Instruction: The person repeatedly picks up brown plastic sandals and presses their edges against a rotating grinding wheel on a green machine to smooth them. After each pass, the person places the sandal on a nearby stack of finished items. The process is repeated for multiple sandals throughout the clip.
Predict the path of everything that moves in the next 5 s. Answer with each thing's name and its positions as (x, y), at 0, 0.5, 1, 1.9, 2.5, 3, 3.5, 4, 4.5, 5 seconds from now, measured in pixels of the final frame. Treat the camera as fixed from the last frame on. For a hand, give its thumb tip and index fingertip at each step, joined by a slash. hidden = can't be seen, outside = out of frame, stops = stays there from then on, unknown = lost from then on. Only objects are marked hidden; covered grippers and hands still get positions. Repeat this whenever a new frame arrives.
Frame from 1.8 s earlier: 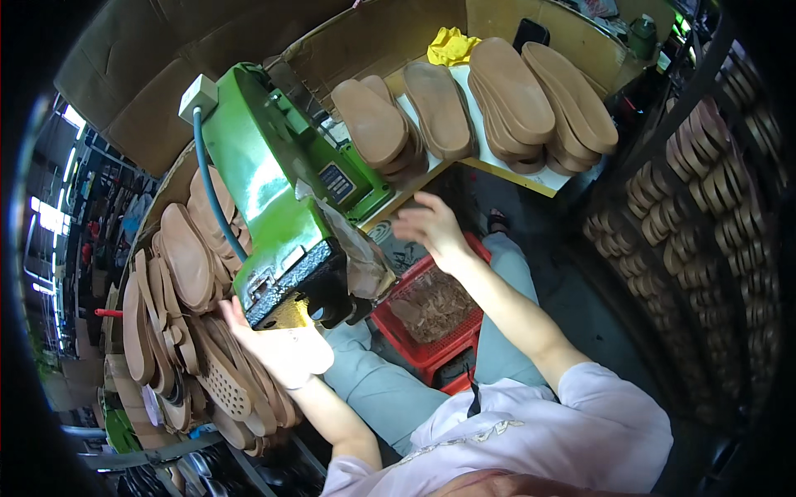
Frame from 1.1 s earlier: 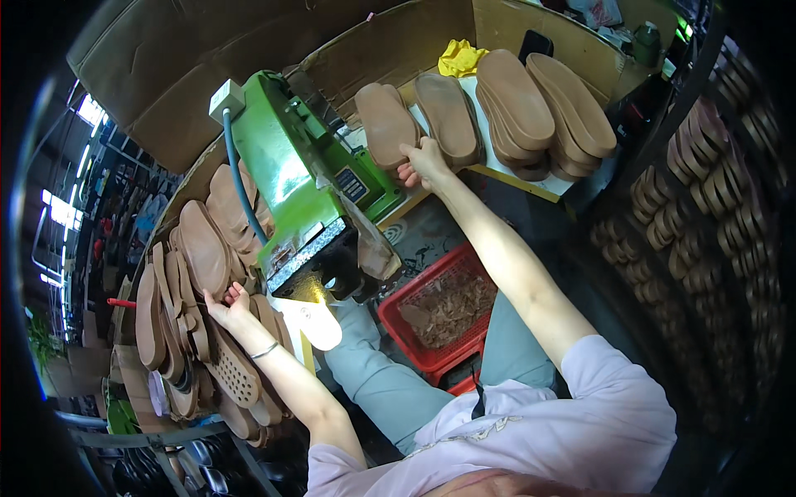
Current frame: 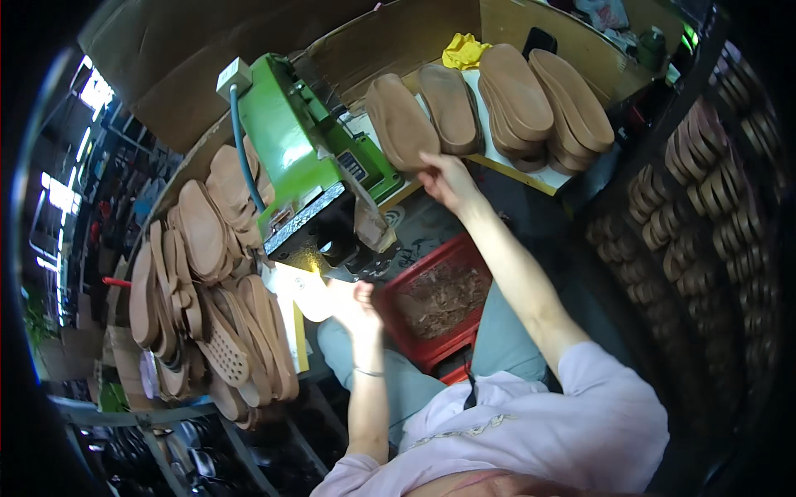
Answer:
brown plastic sandal sole: (403, 123) (470, 251) (482, 270) (411, 296) (463, 192) (432, 100) (405, 109) (401, 86) hidden hidden
brown plastic sandal sole: (229, 183) (229, 183) (229, 183) (229, 183) (229, 183) (229, 183) (229, 183) (227, 180) (395, 325) (447, 324)
left hand: (343, 279)/(340, 275) (439, 303)/(432, 287) (432, 278)/(426, 263) (364, 323)/(362, 313) (434, 272)/(445, 269) (371, 342)/(373, 339) (329, 303)/(319, 294) (238, 199)/(243, 207) (446, 368)/(435, 345) (429, 303)/(419, 283)
right hand: (427, 152)/(425, 160) (546, 247)/(526, 228) (560, 251)/(562, 235) (493, 243)/(491, 224) (517, 248)/(511, 229) (488, 65)/(496, 61) (363, 56)/(371, 56) (410, 102)/(408, 85) (444, 352)/(437, 324) (479, 366)/(475, 350)

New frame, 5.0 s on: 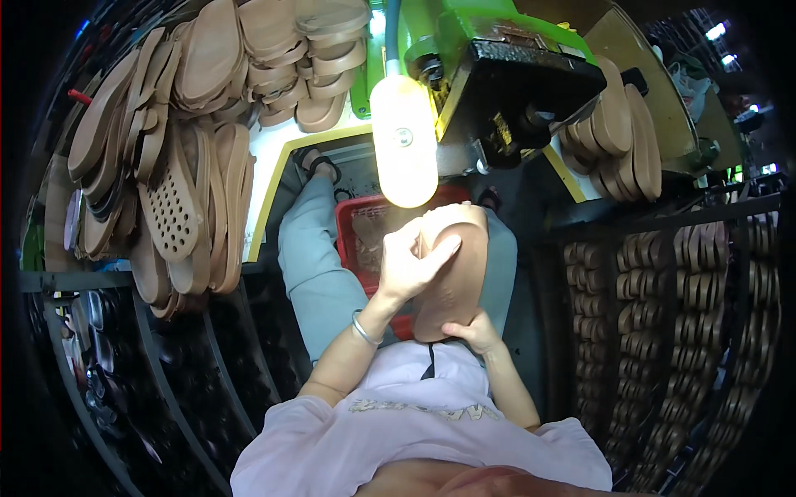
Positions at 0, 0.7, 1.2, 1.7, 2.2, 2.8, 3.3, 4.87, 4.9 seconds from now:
brown plastic sandal sole: (450, 271) (458, 269) (490, 251) (500, 228) (442, 226) (399, 246) (422, 250) (413, 233) (408, 231)
left hand: (453, 241)/(448, 216) (429, 224)/(430, 219) (433, 231)/(433, 211) (437, 236)/(436, 212) (373, 244)/(368, 217) (329, 290)/(326, 271) (424, 224)/(427, 202) (337, 238)/(336, 214) (328, 240)/(327, 216)
right hand: (445, 327)/(443, 308) (471, 349)/(470, 337) (555, 299)/(562, 279) (580, 214)/(584, 200) (541, 202)/(547, 185) (477, 216)/(481, 187) (445, 204)/(458, 179) (525, 193)/(524, 179) (518, 195)/(518, 180)

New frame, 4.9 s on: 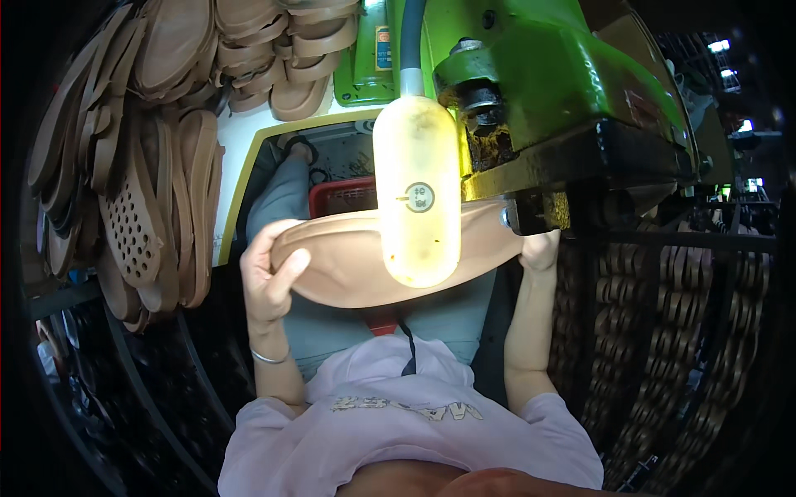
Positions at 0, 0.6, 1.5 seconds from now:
brown plastic sandal sole: (398, 257) (369, 284) (424, 289)
left hand: (305, 254)/(304, 225) (294, 323)/(282, 312) (412, 265)/(397, 235)
right hand: (517, 209)/(518, 192) (428, 229)/(439, 189) (438, 237)/(467, 221)

